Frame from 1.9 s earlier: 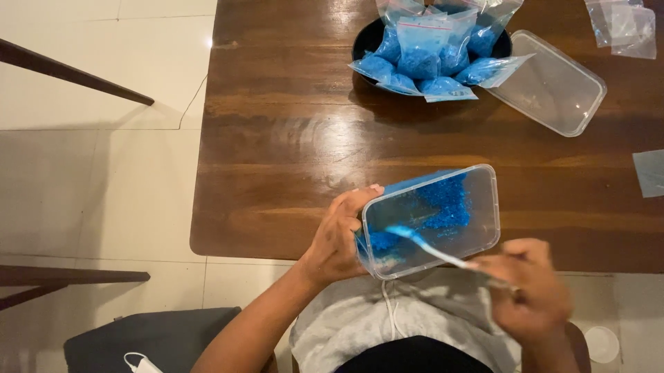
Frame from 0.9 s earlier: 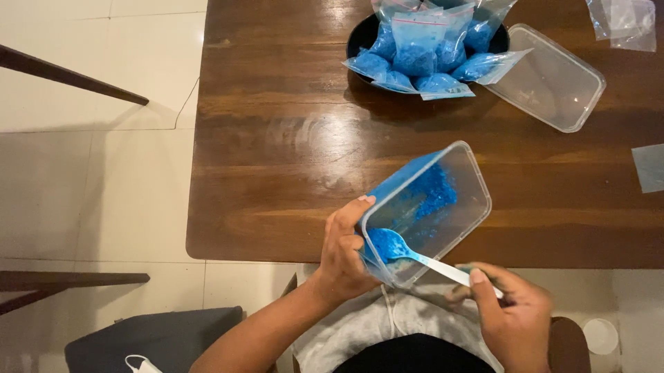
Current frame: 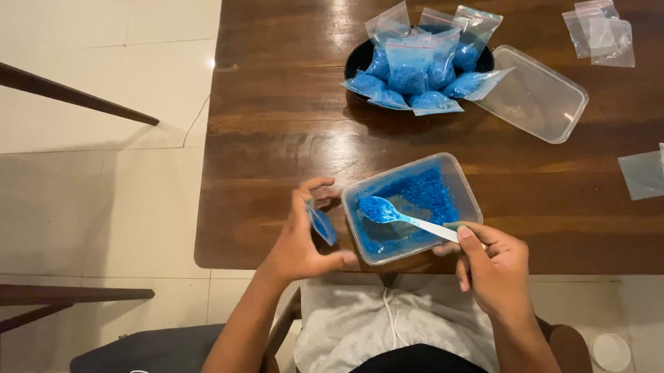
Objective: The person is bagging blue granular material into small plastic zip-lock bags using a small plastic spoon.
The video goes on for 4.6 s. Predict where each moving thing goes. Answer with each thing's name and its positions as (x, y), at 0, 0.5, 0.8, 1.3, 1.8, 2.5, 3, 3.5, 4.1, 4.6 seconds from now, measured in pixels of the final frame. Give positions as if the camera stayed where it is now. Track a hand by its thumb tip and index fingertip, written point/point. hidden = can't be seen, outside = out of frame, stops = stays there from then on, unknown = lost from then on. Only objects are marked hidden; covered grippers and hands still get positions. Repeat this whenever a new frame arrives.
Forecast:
white plastic spoon: (417, 222) (456, 204) (472, 205) (467, 220) (458, 221) (460, 178) (456, 190) (537, 152) (429, 199) (429, 199)
small zip-lock bag of blue granules: (322, 224) (354, 219) (374, 210) (392, 206) (409, 205) (410, 207) (408, 208) (371, 195) (374, 198) (402, 198)
left hand: (355, 259)/(330, 183) (387, 250)/(362, 200) (409, 247)/(376, 189) (429, 240)/(388, 196) (447, 236)/(412, 202) (451, 249)/(408, 201) (445, 248)/(401, 202) (410, 237)/(377, 192) (356, 221)/(367, 176) (420, 245)/(419, 196)
right hand: (464, 229)/(447, 228) (517, 215)/(499, 208) (545, 216)/(523, 208) (535, 230)/(517, 219) (490, 221)/(466, 232) (533, 108)/(462, 133) (492, 146)/(465, 154) outside/(598, 92) (508, 160)/(560, 129) (420, 204)/(420, 208)

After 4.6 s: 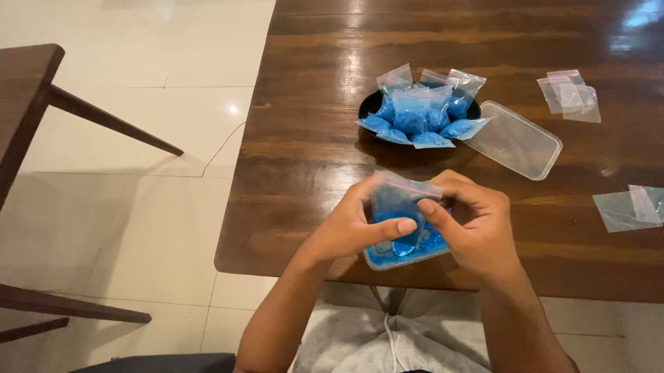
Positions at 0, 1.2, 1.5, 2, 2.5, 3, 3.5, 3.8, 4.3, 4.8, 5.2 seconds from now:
small zip-lock bag of blue granules: (402, 207) (422, 223) (421, 228) (442, 162) (434, 113) stops
small clear zip-lock bag: (617, 211) (617, 211) (617, 211) (617, 211) (617, 211) (617, 211) (655, 213) outside (455, 221) (451, 204) (440, 203)
left hand: (414, 230)/(414, 197) (413, 204)/(417, 213) (417, 208)/(423, 211) (388, 191)/(383, 171) (367, 189)/(367, 176) (363, 190)/(362, 183) (369, 194)/(367, 188) (389, 202)/(395, 194) (461, 247)/(454, 241) (442, 233)/(437, 244) (427, 221)/(428, 242)
right hand: (415, 201)/(415, 206) (448, 210)/(442, 220) (436, 216)/(432, 224) (458, 149)/(465, 154) (605, 66)/(627, 37) (650, 216)/outside (660, 216)/outside (639, 192)/(647, 187) (450, 245)/(446, 226) (432, 268)/(437, 221) (461, 249)/(436, 233)

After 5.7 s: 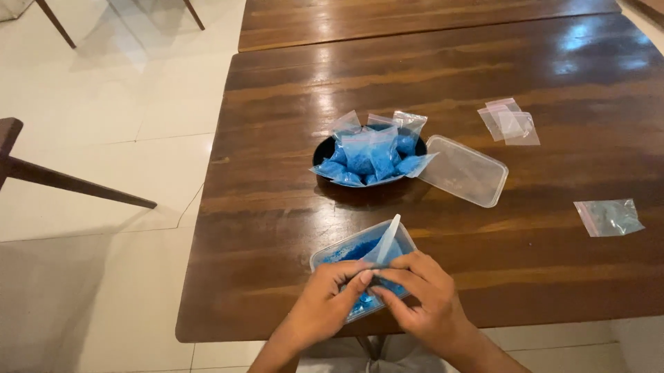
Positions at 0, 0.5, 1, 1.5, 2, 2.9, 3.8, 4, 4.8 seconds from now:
small clear zip-lock bag: (380, 259) (374, 259) (373, 269) (376, 262) (378, 283) (362, 283) (374, 296) (378, 296) (311, 271)
left hand: (373, 270)/(372, 295) (376, 268)/(384, 277) (383, 277)/(386, 279) (380, 277)/(362, 268) (395, 304)/(379, 260) (389, 308)/(365, 254) (395, 315)/(387, 272) (400, 323)/(388, 280) (329, 285)/(322, 249)
right hand: (375, 287)/(377, 275) (385, 273)/(386, 271) (379, 284)/(383, 277) (403, 269)/(402, 261) (394, 286)/(397, 291) (381, 314)/(376, 305) (393, 292)/(384, 282) (388, 303)/(404, 306) (425, 214)/(441, 187)

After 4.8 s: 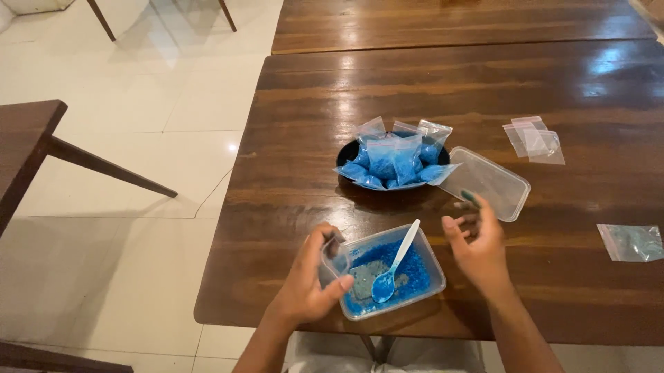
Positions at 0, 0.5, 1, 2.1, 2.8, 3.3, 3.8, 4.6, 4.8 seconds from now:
white plastic spoon: (397, 261) (397, 259) (399, 252) (383, 296) (384, 295) (381, 276) (384, 262) (403, 256) (383, 251)
small clear zip-lock bag: (335, 259) (330, 287) (331, 267) (335, 291) (331, 271) (358, 235) (342, 251) (326, 253) (343, 314)
left hand: (350, 275)/(344, 242) (353, 307)/(330, 252) (373, 308)/(335, 243) (366, 321)/(337, 275) (346, 268)/(335, 262) (359, 243)/(364, 225) (345, 255)/(338, 239) (354, 259)/(323, 241) (372, 327)/(336, 284)
right hand: (445, 219)/(462, 194) (404, 215)/(404, 211) (416, 221)/(423, 222) (429, 304)/(414, 301) (428, 300)/(415, 302) (421, 281)/(399, 279) (416, 279)/(403, 264) (456, 278)/(431, 258) (429, 270)/(403, 253)

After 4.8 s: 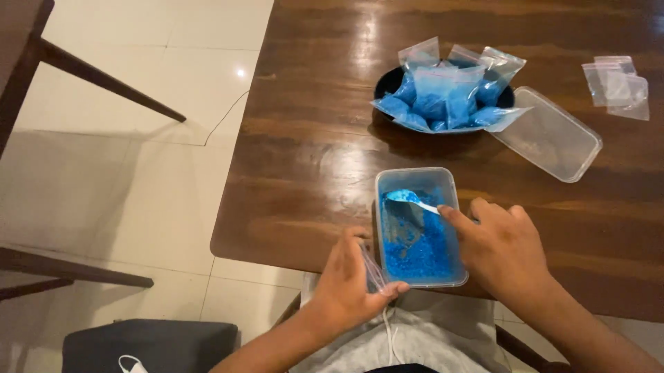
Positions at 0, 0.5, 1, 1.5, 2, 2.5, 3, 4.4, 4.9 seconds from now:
clear rectangular plastic container of blue granules: (420, 227) (430, 213) (422, 211) (426, 217) (433, 230) (433, 231) (430, 225) (438, 230) (426, 222)
white plastic spoon: (424, 205) (434, 220) (420, 215) (466, 205) (473, 219) (449, 247) (444, 246) (450, 247) (452, 233)
small clear zip-lock bag: (373, 268) (355, 227) (389, 253) (380, 264) (386, 276) (386, 274) (377, 268) (385, 269) (374, 242)
left hand: (406, 285)/(367, 236) (378, 224)/(362, 203) (439, 290)/(372, 219) (419, 283)/(370, 224) (422, 286)/(382, 250) (420, 285)/(382, 252) (416, 289)/(373, 242) (419, 295)/(386, 240) (405, 288)/(379, 197)
right hand: (469, 230)/(442, 208) (480, 246)/(457, 224) (452, 238)/(438, 220) (509, 245)/(494, 208) (520, 235)/(511, 239) (475, 263)/(479, 270) (484, 265)/(471, 256) (472, 248)/(469, 246) (469, 232)/(470, 223)

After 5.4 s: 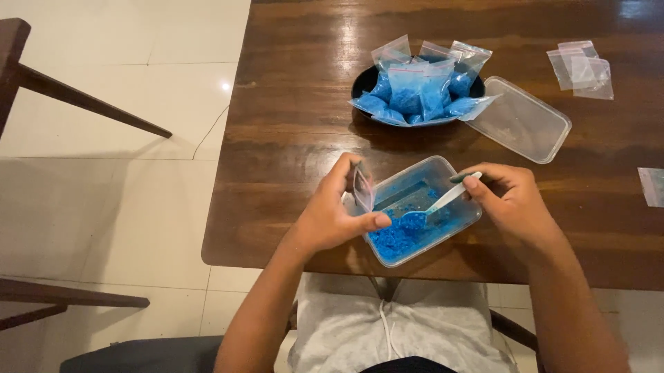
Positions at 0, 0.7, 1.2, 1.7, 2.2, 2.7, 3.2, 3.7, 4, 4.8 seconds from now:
white plastic spoon: (441, 202) (449, 200) (443, 207) (476, 187) (477, 197) (450, 201) (421, 209) (389, 221) (408, 223) (403, 209)
small clear zip-lock bag: (361, 191) (384, 195) (382, 202) (388, 210) (397, 211) (400, 213) (387, 205) (385, 194) (388, 202) (385, 202)
left hand: (388, 219)/(368, 181) (414, 232)/(390, 175) (415, 239)/(384, 184) (416, 250)/(386, 194) (428, 249)/(397, 189) (426, 236)/(399, 187) (410, 211)/(390, 191) (404, 200)/(383, 193) (412, 208)/(381, 188) (423, 206)/(381, 192)
right hand: (466, 180)/(453, 183) (480, 169)/(466, 179) (469, 178)/(459, 187) (532, 164)/(519, 167) (540, 179)/(523, 177) (480, 187)/(471, 186) (409, 209)/(405, 219) (382, 223)/(369, 217) (407, 235)/(389, 236) (398, 219)/(388, 216)

